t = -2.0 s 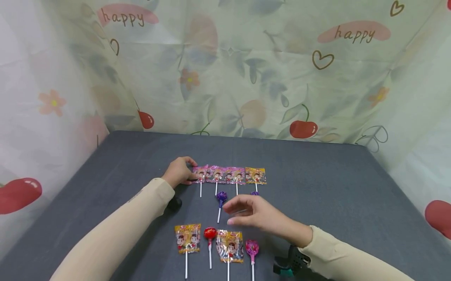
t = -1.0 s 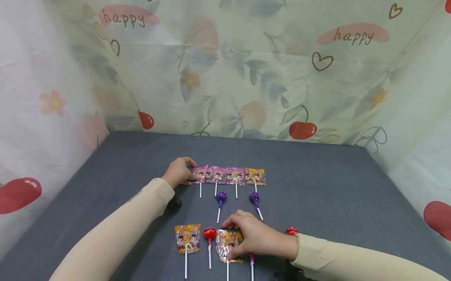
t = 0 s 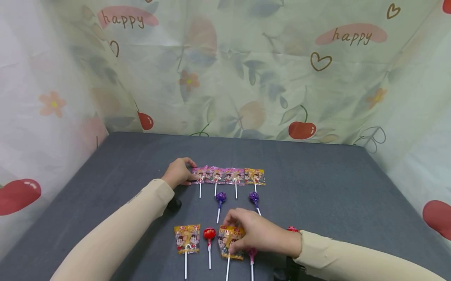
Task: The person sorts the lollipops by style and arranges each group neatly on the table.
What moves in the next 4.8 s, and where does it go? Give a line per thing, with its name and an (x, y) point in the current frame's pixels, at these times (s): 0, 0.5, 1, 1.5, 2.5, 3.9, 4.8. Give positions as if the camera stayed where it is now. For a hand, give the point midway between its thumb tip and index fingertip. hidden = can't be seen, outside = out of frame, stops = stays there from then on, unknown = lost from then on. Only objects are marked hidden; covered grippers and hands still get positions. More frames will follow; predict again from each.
flat lollipop in orange wrapper: (231, 243) (231, 225) (247, 184) (272, 154) (275, 176) stops
right hand: (226, 235) (227, 218) (246, 172) (273, 146) (274, 168) (275, 171) (274, 165)

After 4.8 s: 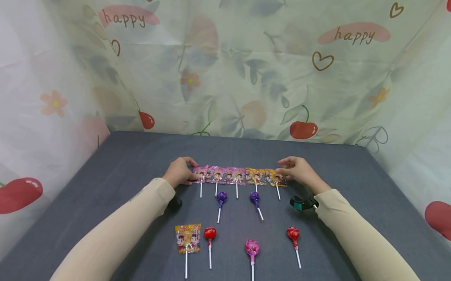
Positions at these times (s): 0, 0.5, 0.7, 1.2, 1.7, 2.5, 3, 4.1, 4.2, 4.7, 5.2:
flat lollipop in orange wrapper: (187, 239) (187, 239) (187, 239) (187, 239) (187, 239) (187, 239) (186, 238) (187, 237) (187, 236) (205, 202) (258, 151)
right hand: (275, 165) (244, 160) (227, 173) (193, 214) (190, 227) (187, 233) (187, 232) (185, 228) (185, 228) (204, 192) (260, 142)

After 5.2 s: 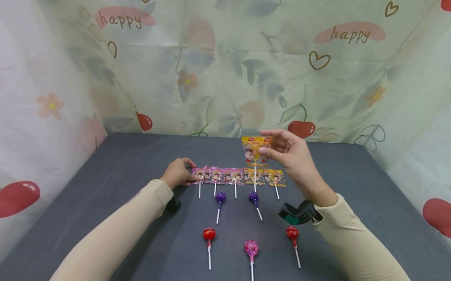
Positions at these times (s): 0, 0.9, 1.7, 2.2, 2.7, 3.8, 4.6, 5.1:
flat lollipop in orange wrapper: (256, 151) (294, 169) (291, 178) stops
purple round lollipop: (221, 201) (221, 201) (221, 201) (221, 201) (221, 201) (221, 200) (221, 202) (219, 212)
left hand: (198, 171) (198, 171) (197, 171) (197, 171) (198, 171) (223, 192) (223, 199) (221, 208)
right hand: (258, 142) (294, 159) (290, 172) stops

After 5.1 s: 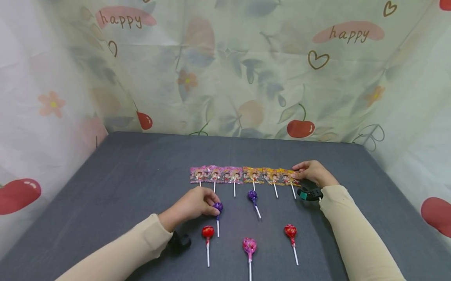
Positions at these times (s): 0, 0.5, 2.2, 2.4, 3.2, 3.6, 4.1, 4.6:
purple round lollipop: (253, 198) (253, 198) (253, 197) (253, 198) (251, 187) (240, 184) (229, 207) (228, 209)
right hand: (289, 172) (289, 170) (249, 191) (249, 193) (248, 182) (237, 180) (227, 201) (226, 205)

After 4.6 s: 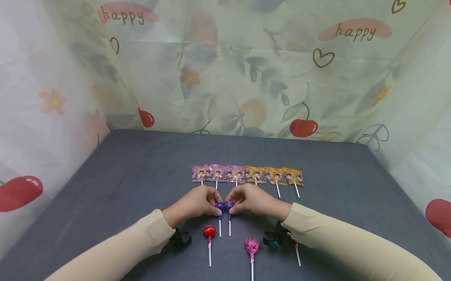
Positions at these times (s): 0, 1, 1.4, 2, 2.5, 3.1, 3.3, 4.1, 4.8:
pink round lollipop: (252, 248) (252, 248) (252, 248) (252, 248) (252, 248) (252, 248) (251, 247) (250, 209) (242, 208)
right hand: (228, 205) (228, 204) (230, 198) (241, 175) (245, 200) (246, 238) (246, 240) (246, 204) (237, 201)

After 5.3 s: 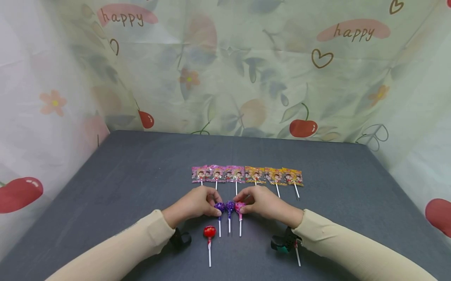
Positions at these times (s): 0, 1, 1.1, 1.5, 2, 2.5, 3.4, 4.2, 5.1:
red round lollipop: (293, 233) (293, 233) (293, 233) (293, 233) (293, 233) (293, 233) (291, 231) (274, 197) (251, 209)
right hand: (236, 203) (236, 203) (236, 203) (244, 191) (272, 186) (283, 215) (285, 227) (270, 194) (249, 205)

